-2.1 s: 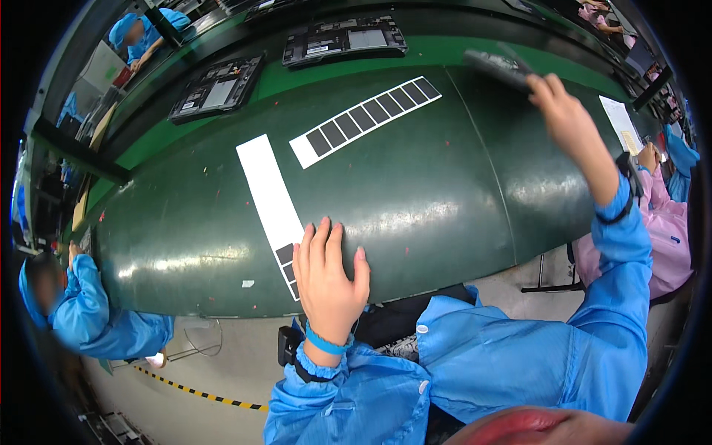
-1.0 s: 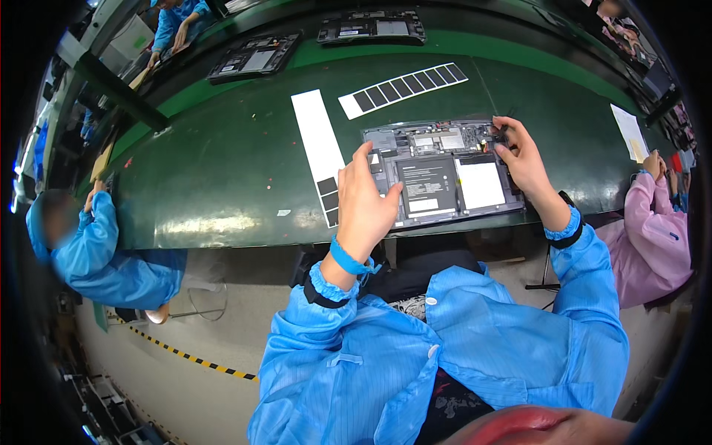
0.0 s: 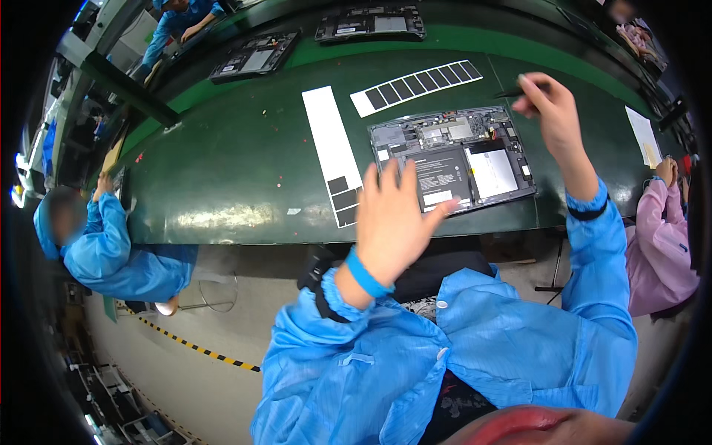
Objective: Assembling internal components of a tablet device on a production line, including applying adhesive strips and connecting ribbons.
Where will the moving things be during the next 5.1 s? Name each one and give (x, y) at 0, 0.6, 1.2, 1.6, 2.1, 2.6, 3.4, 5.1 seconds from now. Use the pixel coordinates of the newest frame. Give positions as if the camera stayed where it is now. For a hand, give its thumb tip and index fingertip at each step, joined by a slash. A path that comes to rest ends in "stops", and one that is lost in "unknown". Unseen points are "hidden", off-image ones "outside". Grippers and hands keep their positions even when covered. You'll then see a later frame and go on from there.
black tweezers: (512, 93) (398, 70) (396, 71) (398, 70) (400, 71) (412, 59) (472, 106) (484, 104)
small black adhesive piece: (373, 93) hidden hidden hidden hidden hidden (450, 117) (450, 115)
left hand: (442, 197)/(403, 161) (399, 117)/(379, 99) (400, 117)/(378, 96) (401, 118)/(377, 98) (400, 117)/(378, 99) (402, 118)/(380, 100) (443, 119)/(435, 121) (440, 120)/(424, 125)
right hand: (516, 84)/(511, 82) (389, 65)/(394, 72) (387, 70)/(394, 73) (388, 69)/(396, 73) (391, 66)/(394, 71) (406, 51)/(406, 56) (488, 92)/(480, 97) (478, 99)/(476, 105)

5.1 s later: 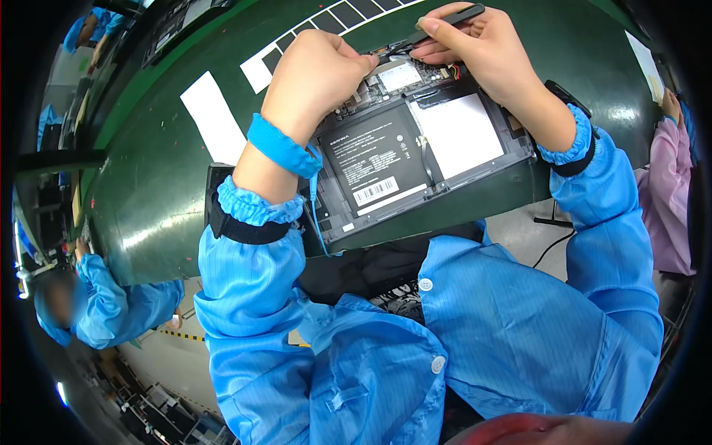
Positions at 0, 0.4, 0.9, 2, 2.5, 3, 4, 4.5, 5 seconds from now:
black tweezers: (436, 28) (451, 18) (451, 7) (410, 52) (277, 112) (272, 130) (273, 137) (272, 126) (388, 46)
small black adhesive pad: hidden hidden (245, 199) (245, 199) (245, 199) (245, 199) (245, 199) (242, 193) (338, 85)
left hand: (373, 61)/(350, 73) (387, 60)/(351, 71) (213, 189)/(213, 185) (269, 196)/(240, 174) (275, 192)/(248, 173) (278, 189)/(248, 170) (279, 191)/(252, 170) (278, 192)/(250, 172) (372, 187)/(349, 142)
right hand: (425, 22)/(424, 30) (429, 14)/(427, 21) (441, 1)/(430, 1) (412, 76)/(396, 71) (254, 119)/(266, 116) (260, 140)/(269, 135) (262, 150)/(271, 146) (255, 141)/(254, 133) (369, 47)/(363, 53)

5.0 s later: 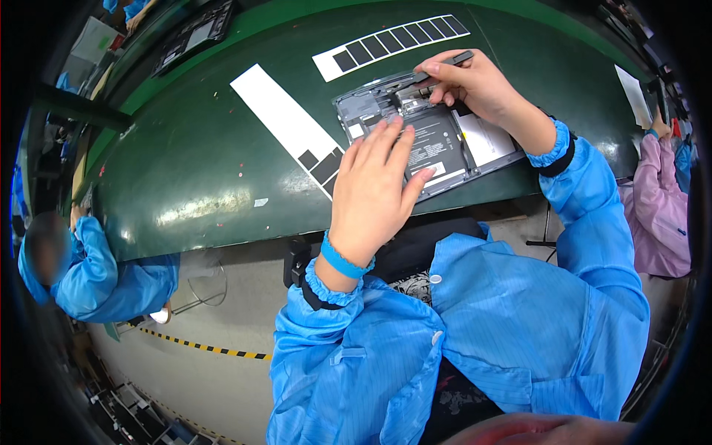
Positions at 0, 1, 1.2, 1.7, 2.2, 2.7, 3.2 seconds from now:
black tweezers: (439, 68) (438, 72) (437, 65) (332, 117) (334, 117) (449, 54) (497, 59)
small black adhesive pad: (308, 159) (308, 159) (308, 159) (308, 159) (308, 159) (396, 104) (471, 67)
left hand: (419, 169)/(407, 131) (439, 160)/(421, 117) (445, 150)/(419, 106) (338, 165)/(303, 152) (339, 165)/(303, 150) (323, 168)/(294, 154) (491, 149)/(485, 103)
right hand: (428, 65)/(418, 70) (429, 73)/(418, 70) (431, 63)/(418, 56) (319, 126)/(327, 122) (321, 124)/(326, 120) (428, 51)/(416, 52) (492, 54)/(480, 56)

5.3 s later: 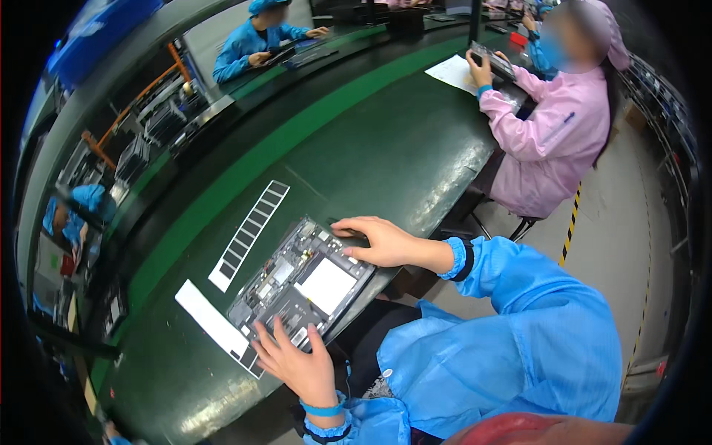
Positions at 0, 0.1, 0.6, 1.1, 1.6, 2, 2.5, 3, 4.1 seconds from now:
open tablet chassis with battery: (300, 284) (299, 290) (294, 289) (278, 312) (255, 302) (233, 185) (204, 187) (188, 209) (188, 209)
black tweezers: (347, 233) (347, 228) (357, 205) (348, 228) (357, 183) (335, 172) (314, 162) (297, 153) (300, 156)
mostly empty white backing strip with a few black pads: (219, 327) (219, 327) (219, 327) (219, 327) (219, 327) (196, 311) (204, 331) (196, 334) (196, 334)
left hand: (310, 335)/(277, 321) (306, 340)/(270, 330) (310, 339)/(278, 326) (298, 346)/(265, 342) (288, 350)/(257, 318) (209, 347)/(189, 337) (241, 356)/(220, 353) (364, 361)/(356, 322) (260, 430)/(198, 373)
right hand: (346, 253)/(332, 227) (352, 250)/(339, 229) (362, 214)/(347, 197) (352, 256)/(335, 227) (357, 195)/(345, 172) (293, 112)/(292, 107) (239, 145)/(247, 131) (298, 175)/(295, 162) (306, 171)/(302, 165)

